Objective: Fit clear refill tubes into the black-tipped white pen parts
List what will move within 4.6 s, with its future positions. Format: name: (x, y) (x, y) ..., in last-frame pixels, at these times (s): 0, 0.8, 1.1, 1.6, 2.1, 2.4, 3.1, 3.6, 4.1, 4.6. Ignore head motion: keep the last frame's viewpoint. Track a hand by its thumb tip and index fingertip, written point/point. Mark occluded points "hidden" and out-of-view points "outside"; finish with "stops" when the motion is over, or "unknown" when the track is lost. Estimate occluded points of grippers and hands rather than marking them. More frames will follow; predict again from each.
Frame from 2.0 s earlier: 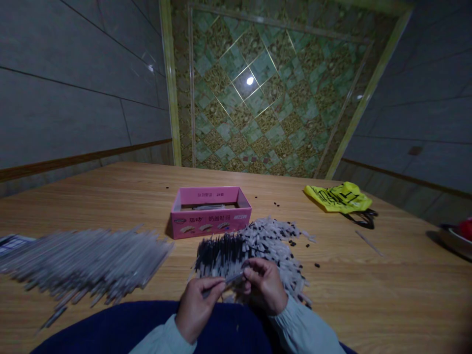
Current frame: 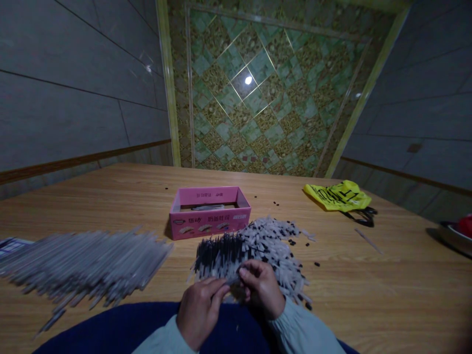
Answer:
translucent grey pen: (230, 282) (231, 285) (231, 290) (230, 292) (228, 289) (228, 288) (229, 287) (228, 277) (214, 205) hidden
left hand: (226, 286)/(232, 284) (227, 282)/(228, 306) (228, 286)/(226, 313) (225, 290)/(221, 314) (225, 284)/(224, 309) (225, 283)/(224, 309) (228, 282)/(224, 310) (215, 269)/(220, 278) (180, 263)/(182, 253) (159, 265)/(158, 253)
right hand: (239, 269)/(241, 273) (240, 275)/(237, 278) (241, 280)/(236, 285) (253, 262)/(249, 262) (240, 275)/(238, 276) (240, 274)/(235, 278) (235, 273)/(230, 280) (241, 260)/(239, 262) (231, 198)/(229, 194) (251, 241)/(246, 236)

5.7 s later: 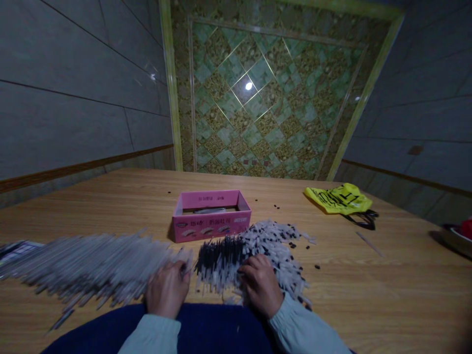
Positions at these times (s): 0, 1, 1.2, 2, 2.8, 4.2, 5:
translucent pen barrel: hidden (185, 253) (189, 257) (192, 262) (196, 263) (200, 262) (204, 264)
left hand: (187, 270)/(185, 267) (181, 261)/(182, 258) (194, 258)/(193, 253) (187, 264)/(189, 257) (200, 263)/(200, 258) (195, 266)/(196, 260) (200, 266)/(201, 260)
right hand: (243, 278)/(238, 275) (245, 277)/(238, 271) (238, 282)/(246, 281) (251, 298)/(253, 302) (255, 295)/(255, 301) (259, 268)/(257, 270) (252, 271)/(248, 266)

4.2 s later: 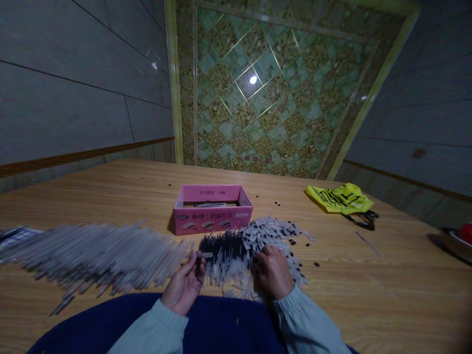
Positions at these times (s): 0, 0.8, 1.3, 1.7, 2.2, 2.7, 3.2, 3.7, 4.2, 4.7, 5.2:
translucent pen barrel: (201, 255) (205, 257) (208, 262) (208, 262) (210, 263) stops
left hand: (196, 259)/(197, 253) (200, 259)/(202, 253) (216, 263)/(214, 261) stops
right hand: (259, 264)/(257, 265) (252, 265)/(249, 261) (237, 275)/(237, 271) (237, 277)/(236, 273) (238, 273)/(238, 272) (238, 273)/(241, 283) (239, 264)/(241, 283) (235, 274)/(236, 281) (237, 270)/(238, 287) (236, 272)/(242, 290) (238, 272)/(238, 278)

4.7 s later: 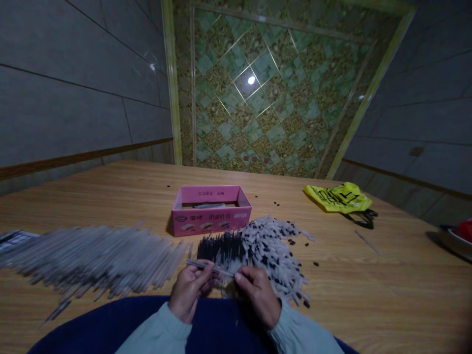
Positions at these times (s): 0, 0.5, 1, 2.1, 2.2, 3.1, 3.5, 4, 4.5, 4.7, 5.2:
translucent pen barrel: (210, 267) (210, 268) (210, 267) (200, 266) (202, 268) (208, 278) (212, 265) (218, 272) (222, 273) (222, 274) (226, 280)
translucent pen cap: hidden hidden hidden hidden hidden hidden (258, 253) (249, 259) (240, 265) (239, 267) (239, 274)
left hand: (216, 264)/(212, 264) (216, 265)/(212, 265) (216, 266)/(212, 264) (204, 258)/(206, 254) (204, 258)/(208, 255) (213, 265)/(219, 270) (215, 268)/(221, 263) (218, 276)/(222, 270) (219, 277)/(223, 274) (219, 278)/(224, 275) (221, 280)/(227, 281)
right hand: (235, 274)/(240, 291) (237, 274)/(236, 279) (235, 271)/(236, 282) (262, 266)/(259, 267) (263, 269)/(260, 270) (250, 277)/(247, 275) (259, 254)/(256, 248) (252, 259)/(251, 255) (244, 268)/(244, 262) (242, 269)/(242, 264) (238, 275)/(237, 273)

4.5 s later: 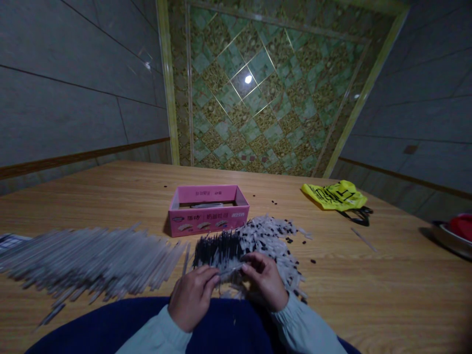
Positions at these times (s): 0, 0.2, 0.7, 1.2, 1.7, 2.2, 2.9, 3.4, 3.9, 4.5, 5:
translucent pen barrel: (220, 272) (219, 273) (224, 279) (226, 280) (227, 279) (225, 203) hidden hidden hidden hidden hidden
translucent pen cap: (238, 265) (236, 266) (237, 273) (238, 276) (238, 275) (242, 204) hidden hidden hidden hidden hidden
translucent pen barrel: hidden hidden hidden hidden hidden hidden (183, 262) (186, 245) (198, 258) (208, 257) (209, 260)
left hand: (217, 277)/(221, 273) (217, 278)/(222, 275) (219, 280)/(225, 281) (218, 283)/(225, 284) (219, 282)/(225, 283) (176, 261)/(180, 258) (176, 272)/(180, 262) (191, 261)/(193, 255) (196, 260)/(196, 256) (208, 266)/(216, 258) (204, 267)/(214, 256)
right hand: (241, 267)/(242, 261) (240, 268)/(240, 263) (236, 274)/(235, 272) (232, 278)/(235, 277) (230, 275)/(233, 275) (243, 204)/(242, 201) (237, 234)/(232, 229) (242, 266)/(241, 274) (260, 256)/(259, 252) (268, 249)/(266, 246) (259, 250)/(258, 248)

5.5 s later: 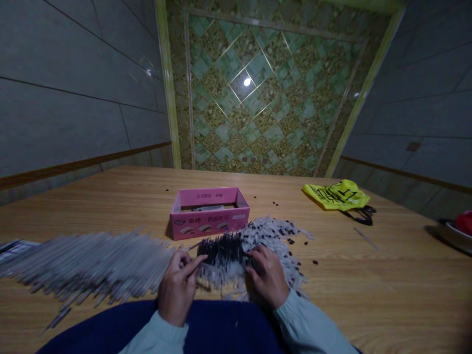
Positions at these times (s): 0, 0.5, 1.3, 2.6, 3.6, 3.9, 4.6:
translucent pen barrel: (196, 258) (195, 260) (206, 270) (200, 268) (199, 265) (211, 278) (210, 295)
black-tipped white pen part: hidden hidden hidden hidden (250, 259) (237, 266) (225, 281)
left hand: (196, 266)/(206, 255) (195, 268)/(205, 255) (211, 266)/(210, 254) (200, 270)/(203, 251) (200, 266)/(202, 248) (215, 273)/(217, 265) (220, 277)/(222, 282)
right hand: (249, 268)/(246, 256) (259, 274)/(260, 276) (257, 273)/(258, 275) (263, 272)/(262, 275) (251, 261)/(251, 259) (242, 268)/(244, 267) (226, 278)/(232, 279)

